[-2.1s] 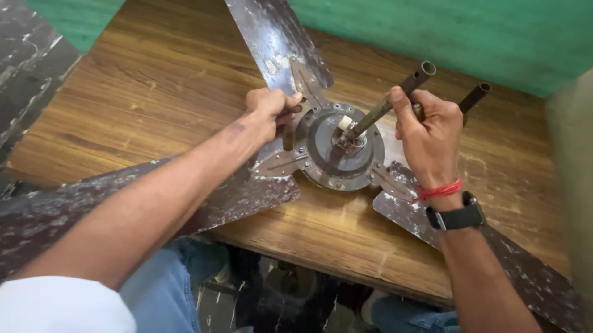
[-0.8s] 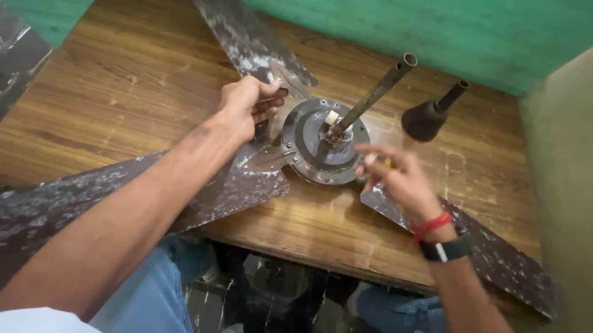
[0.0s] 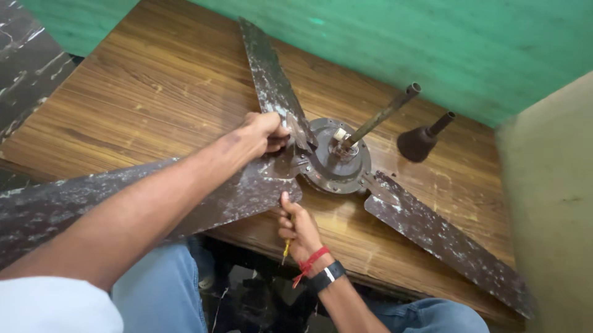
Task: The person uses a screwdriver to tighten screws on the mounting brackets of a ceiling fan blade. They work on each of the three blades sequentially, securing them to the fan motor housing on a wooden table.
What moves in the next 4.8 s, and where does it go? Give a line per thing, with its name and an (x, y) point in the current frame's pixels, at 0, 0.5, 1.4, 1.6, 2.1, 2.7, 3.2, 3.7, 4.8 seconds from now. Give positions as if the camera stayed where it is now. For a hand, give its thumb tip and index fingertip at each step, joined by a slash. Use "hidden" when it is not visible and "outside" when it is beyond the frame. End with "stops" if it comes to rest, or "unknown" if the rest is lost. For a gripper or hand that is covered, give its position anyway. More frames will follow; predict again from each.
ceiling fan motor with downrod and two blades: (334, 157) (329, 162) (317, 160) stops
loose brown fan blade with bracket: (271, 79) (281, 77) (286, 64) (284, 63) (289, 70) (289, 71) (289, 69) (287, 74) (293, 70)
yellow-handled screwdriver: (287, 247) (297, 266) (317, 240) (377, 175) (364, 157) (352, 140) (350, 140) stops
left hand: (283, 129)/(286, 128) (296, 127)/(296, 125) (299, 127)/(300, 120) (299, 127)/(299, 118) (301, 128)/(300, 121) (296, 131)/(295, 120) (296, 122)/(283, 109) (295, 130)/(292, 113) (293, 119)/(292, 102)
right hand: (285, 193)/(285, 205) (293, 213)/(294, 225) (308, 243)/(314, 247) (367, 188)/(361, 193) (341, 135)/(335, 127) (339, 136)/(335, 134) (335, 139)/(332, 134) (332, 138)/(328, 136) (331, 138)/(327, 135)

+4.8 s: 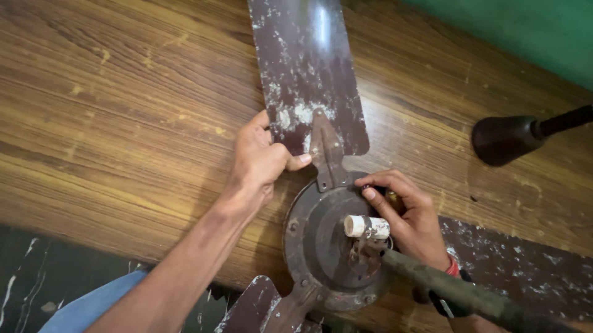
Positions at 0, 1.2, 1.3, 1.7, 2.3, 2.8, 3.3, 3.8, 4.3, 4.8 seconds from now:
loose brown fan blade with bracket: (306, 56) (302, 68) (302, 68) (301, 72) (302, 73) stops
yellow-handled screwdriver: (393, 198) (391, 195) (390, 195) (394, 198) (394, 198) (392, 199) (386, 198) stops
small metal screw: (365, 187) (355, 180) (353, 179) (350, 183) (350, 181) (344, 182) (340, 184) stops
right hand: (366, 194)/(359, 185) (363, 188)/(362, 171) (363, 188)/(362, 172) (362, 189)/(363, 175) (363, 188)/(362, 174) (358, 190)/(358, 176) (355, 190)/(352, 178) (353, 191)/(350, 178) stops

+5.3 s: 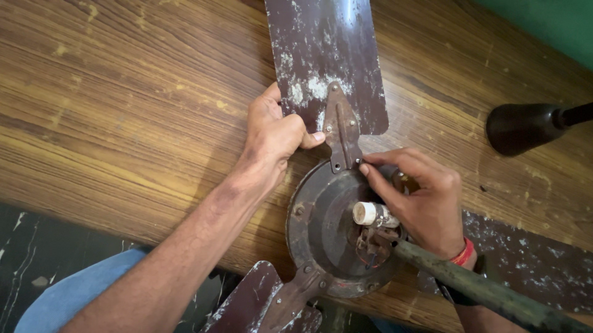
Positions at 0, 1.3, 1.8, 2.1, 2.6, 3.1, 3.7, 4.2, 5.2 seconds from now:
loose brown fan blade with bracket: (323, 40) (316, 6) (315, 7) (316, 6) (316, 8) (313, 10) stops
yellow-handled screwdriver: (402, 179) (404, 152) (400, 158) (399, 158) (396, 161) stops
right hand: (367, 172)/(369, 160) (422, 154)/(426, 128) (414, 164)/(417, 135) (410, 167)/(413, 139) (416, 167)/(439, 141) (415, 176)/(432, 167) (419, 173)/(433, 167) (420, 168)/(435, 165) (416, 173)/(435, 166)

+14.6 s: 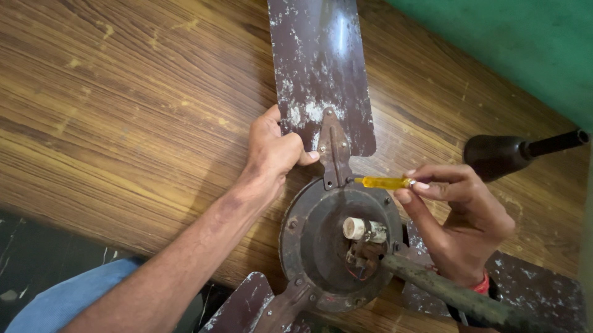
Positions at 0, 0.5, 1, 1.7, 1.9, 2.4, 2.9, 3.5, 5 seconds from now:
ceiling fan motor with downrod and two blades: (341, 243) (341, 243) (341, 243) (341, 243) (341, 243) (341, 243) (341, 243) (360, 238) (347, 220)
loose brown fan blade with bracket: (319, 55) (319, 54) (320, 54) (320, 55) (322, 55) (323, 55) (319, 22) (390, 72) (390, 72)
yellow-handled screwdriver: (382, 183) (382, 181) (383, 180) (380, 183) (379, 183) (389, 175) (477, 226) hidden (373, 315)
left hand: (306, 149)/(312, 113) (307, 148)/(314, 112) (307, 148)/(313, 111) (307, 147)/(314, 111) (307, 146)/(314, 108) (308, 145)/(316, 110) (295, 138)/(286, 115) outside/(460, 291) (231, 332)/(235, 297)
right hand: (407, 191)/(421, 192) (404, 191)/(421, 189) (406, 187)/(415, 174) (401, 185)/(412, 174) (399, 185)/(409, 179) (421, 169)/(426, 156) (517, 198)/(488, 197) (341, 291)/(340, 313) (357, 275)/(352, 275)

